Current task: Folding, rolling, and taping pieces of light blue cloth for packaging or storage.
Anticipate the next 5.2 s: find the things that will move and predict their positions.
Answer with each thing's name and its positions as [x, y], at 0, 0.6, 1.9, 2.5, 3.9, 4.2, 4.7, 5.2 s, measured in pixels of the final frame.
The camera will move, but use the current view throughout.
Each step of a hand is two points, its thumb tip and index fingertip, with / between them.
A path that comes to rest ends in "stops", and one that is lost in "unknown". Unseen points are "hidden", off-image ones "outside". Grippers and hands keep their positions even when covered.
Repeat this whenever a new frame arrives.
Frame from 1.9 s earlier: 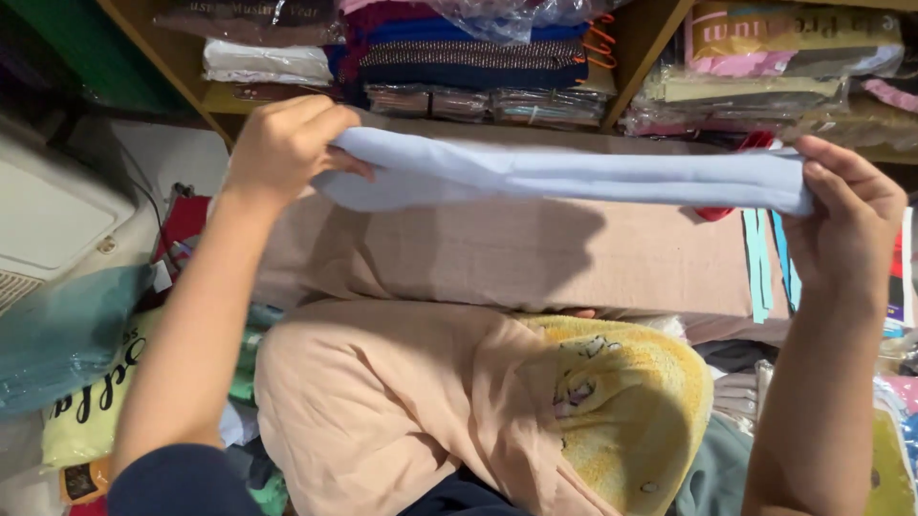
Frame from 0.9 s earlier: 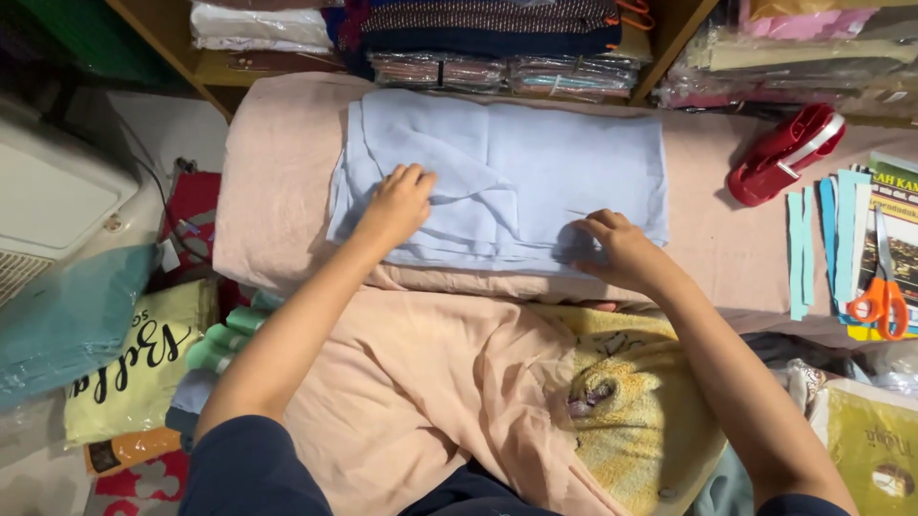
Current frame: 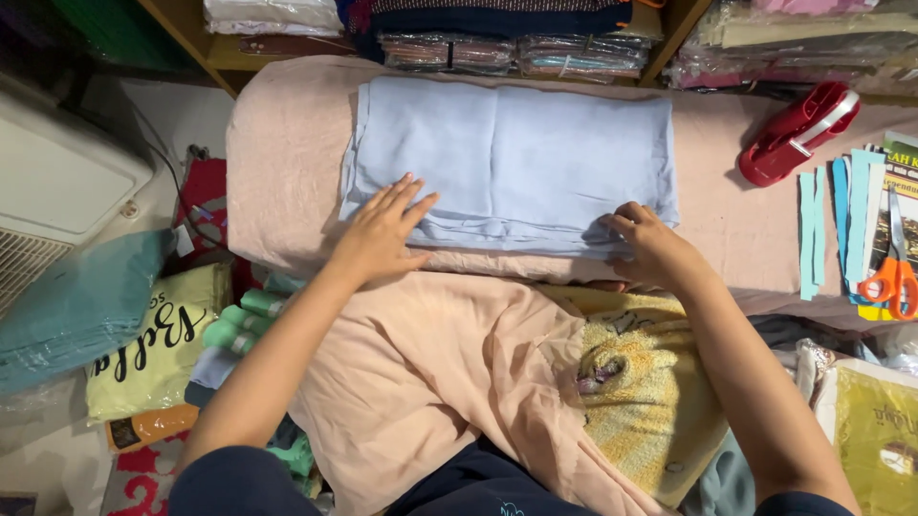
light blue cloth: [509, 168] [506, 168] [502, 176] [505, 175] [519, 168] [520, 219] [515, 234] [538, 201]
left hand: [420, 253]/[430, 194] [378, 226]/[398, 196] [377, 159]/[362, 163] [422, 177]/[406, 152] [386, 173]/[371, 161] [411, 293]/[379, 274] [439, 339]/[443, 326] [486, 307]/[492, 254]
right hand: [615, 269]/[603, 224] [649, 245]/[647, 225] [660, 167]/[676, 154] [611, 168]/[613, 153] [659, 133]/[685, 123] [619, 86]/[652, 51] [489, 336]/[485, 292] [539, 297]/[524, 263]

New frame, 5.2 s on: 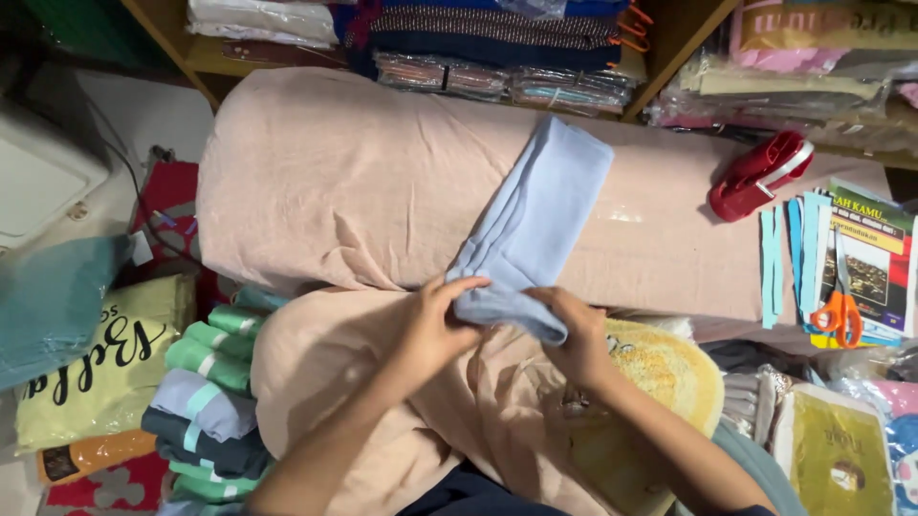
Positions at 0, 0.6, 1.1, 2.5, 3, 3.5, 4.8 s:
light blue cloth: [534, 229] [538, 210] [557, 196] [553, 195] [559, 196] [558, 190] [554, 196]
left hand: [479, 333]/[487, 279] [532, 184]/[523, 169] [524, 257]/[534, 219] [499, 237]/[500, 232] [514, 217]/[504, 211] [523, 225]/[522, 225] [519, 245]/[511, 240]
right hand: [530, 323]/[518, 289] [566, 199]/[581, 188] [536, 248]/[541, 211] [563, 274]/[554, 258] [566, 251]/[576, 248] [545, 265]/[549, 244] [559, 268]/[557, 254]

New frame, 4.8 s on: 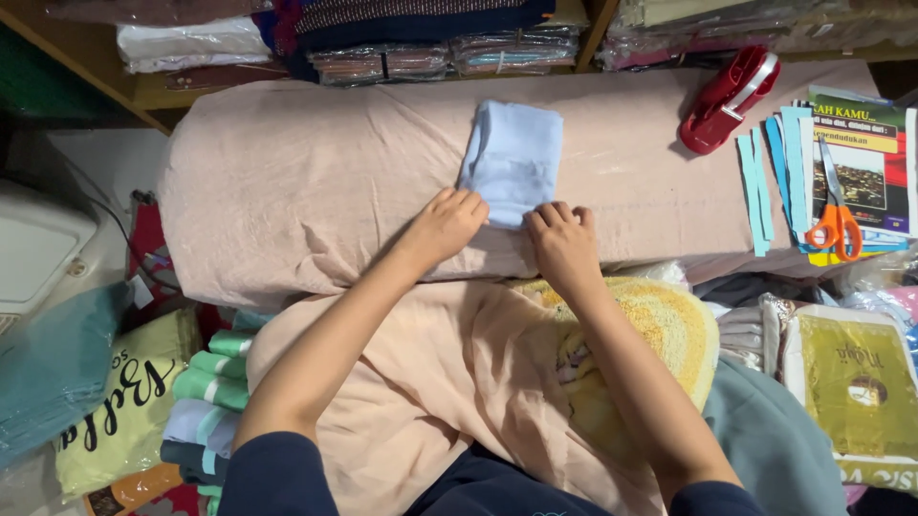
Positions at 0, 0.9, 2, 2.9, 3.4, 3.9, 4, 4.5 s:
left hand: [486, 220]/[477, 216] [499, 195]/[500, 189] [490, 218]/[494, 198] [505, 184]/[505, 189] [496, 217]/[502, 187] [505, 187]/[500, 176] [507, 177]/[499, 169] [495, 137]/[492, 125]
right hand: [532, 235]/[528, 221] [532, 199]/[555, 198] [538, 223]/[529, 203] [537, 183]/[551, 180] [530, 217]/[534, 189] [533, 194]/[534, 177] [534, 182]/[534, 170] [529, 151]/[542, 137]

